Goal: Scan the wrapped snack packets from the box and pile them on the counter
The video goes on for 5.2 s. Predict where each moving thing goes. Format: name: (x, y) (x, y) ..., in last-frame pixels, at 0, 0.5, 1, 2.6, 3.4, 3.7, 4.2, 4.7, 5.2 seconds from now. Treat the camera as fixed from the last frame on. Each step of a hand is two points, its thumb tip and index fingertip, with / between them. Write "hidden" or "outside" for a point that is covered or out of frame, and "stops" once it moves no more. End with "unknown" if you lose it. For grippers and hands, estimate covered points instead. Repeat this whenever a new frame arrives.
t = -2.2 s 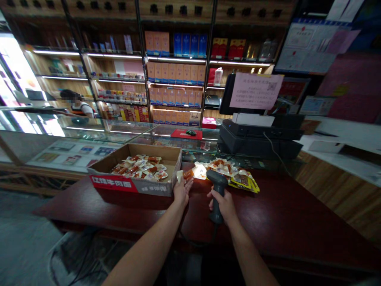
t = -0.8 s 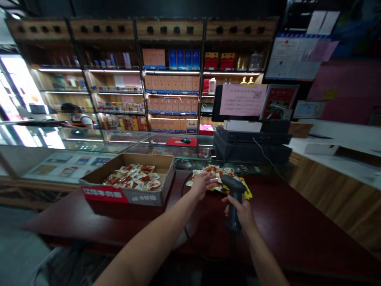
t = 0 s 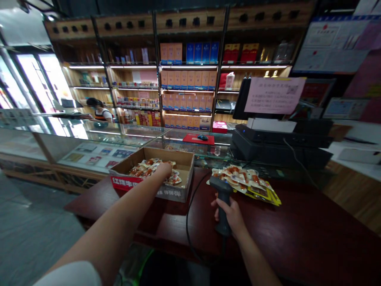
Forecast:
dark gray barcode scanner: (223, 203) (224, 204) (220, 196) (298, 212) (230, 202) (215, 200) (215, 202) (215, 200) (204, 189)
white and orange snack packet: hidden (182, 157) (191, 167) (245, 169) hidden hidden hidden hidden hidden
left hand: (169, 179)/(170, 173) (179, 165)/(176, 160) (188, 174)/(186, 169) (254, 177)/(253, 175) (182, 171)/(180, 170) (178, 182)/(176, 176) unknown
right hand: (216, 197)/(217, 196) (217, 199)/(217, 196) (212, 192)/(214, 190) (288, 203)/(284, 208) (223, 195)/(222, 193) (208, 195)/(209, 193) (208, 197)/(209, 195) (207, 196)/(208, 193) (196, 188)/(197, 185)

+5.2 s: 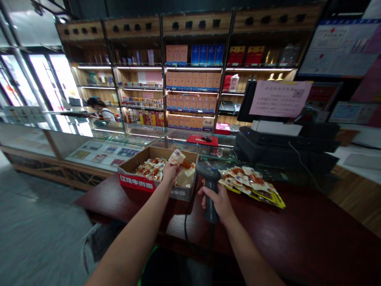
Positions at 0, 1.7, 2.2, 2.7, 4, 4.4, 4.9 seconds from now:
dark gray barcode scanner: (211, 188) (225, 207) (239, 205) (291, 206) (225, 203) stops
white and orange snack packet: (176, 160) hidden (212, 184) (241, 165) hidden hidden hidden
white and orange snack packet: hidden hidden hidden hidden hidden (175, 149) (187, 150)
right hand: (203, 187)/(203, 184) (217, 200)/(217, 204) (232, 199)/(232, 199) (280, 197)/(276, 202) (221, 199)/(218, 196) stops

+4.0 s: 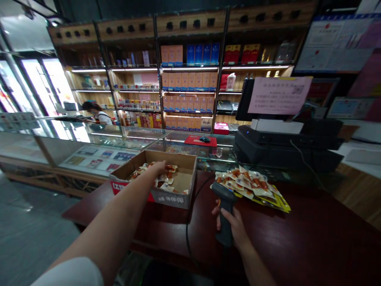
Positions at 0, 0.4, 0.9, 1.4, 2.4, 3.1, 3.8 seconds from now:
dark gray barcode scanner: (226, 211) (225, 210) (227, 211) (233, 213) (228, 225) (238, 220) (317, 221)
white and orange snack packet: hidden (171, 152) (182, 154) (209, 191) (198, 179) (204, 177) hidden
left hand: (168, 169)/(166, 164) (169, 160)/(169, 159) (187, 158)/(187, 155) (209, 190)/(208, 183) (198, 177)/(195, 173) (202, 177)/(203, 175) unknown
right hand: (221, 207)/(218, 202) (221, 207)/(217, 202) (223, 208)/(219, 202) (226, 207)/(225, 205) (218, 216)/(219, 217) (229, 211)/(229, 213) (302, 209)/(297, 216)

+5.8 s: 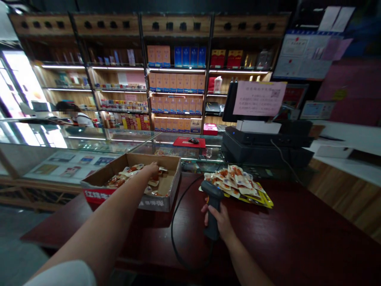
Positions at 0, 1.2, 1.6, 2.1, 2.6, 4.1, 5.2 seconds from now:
dark gray barcode scanner: (213, 207) (216, 207) (217, 209) (208, 211) (216, 210) (250, 211) (215, 204)
left hand: (159, 175)/(161, 171) (169, 183)/(189, 183) (191, 199)/(187, 191) (190, 198)/(187, 191) (192, 200)/(190, 192) (200, 173)/(201, 168) (171, 162)/(177, 162)
right hand: (209, 204)/(208, 201) (211, 206)/(209, 202) (210, 205)/(210, 202) (200, 210)/(201, 207) (210, 208)/(209, 203) (244, 207)/(241, 204) (212, 204)/(209, 199)

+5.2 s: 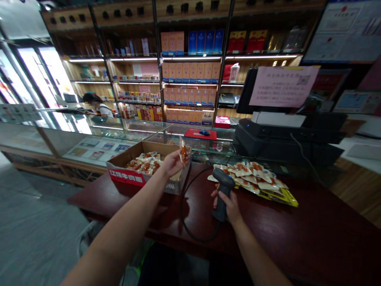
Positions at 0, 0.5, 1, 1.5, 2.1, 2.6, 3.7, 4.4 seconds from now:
dark gray barcode scanner: (223, 191) (223, 193) (224, 193) (224, 192) (270, 189) (281, 195) (219, 189) (219, 190)
white and orange snack packet: (183, 151) (197, 173) (197, 174) (197, 175) (236, 158) (250, 167) hidden hidden
left hand: (182, 150)/(187, 150) (197, 173)/(199, 171) (196, 174)/(197, 173) (195, 172)/(197, 173) (241, 166)/(234, 158) (254, 171)/(251, 172) unknown
right hand: (220, 191)/(217, 186) (219, 191)/(218, 188) (219, 191)/(218, 188) (219, 190)/(217, 188) (264, 183)/(260, 187) (274, 189)/(270, 192) (214, 187)/(212, 185) (214, 189)/(213, 185)

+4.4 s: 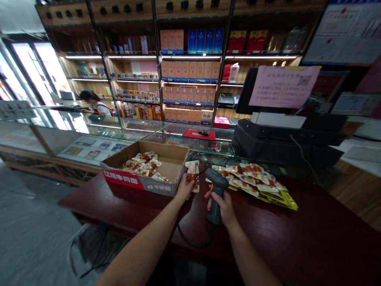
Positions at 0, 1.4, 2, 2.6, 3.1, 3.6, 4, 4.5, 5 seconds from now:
dark gray barcode scanner: (217, 193) (263, 190) (255, 191) (216, 193) (217, 194) stops
white and orange snack packet: (192, 176) (221, 166) (223, 169) hidden hidden hidden hidden hidden hidden
left hand: (195, 182)/(192, 177) (223, 171)/(220, 163) (220, 170)/(221, 171) (155, 162)/(160, 161) unknown
right hand: (213, 192)/(211, 188) (255, 184)/(254, 187) (248, 185)/(246, 189) (211, 190)/(210, 187) (213, 192)/(211, 188) (213, 192)/(211, 188) (215, 192)/(213, 187) (213, 192)/(212, 189) (213, 191)/(214, 191)

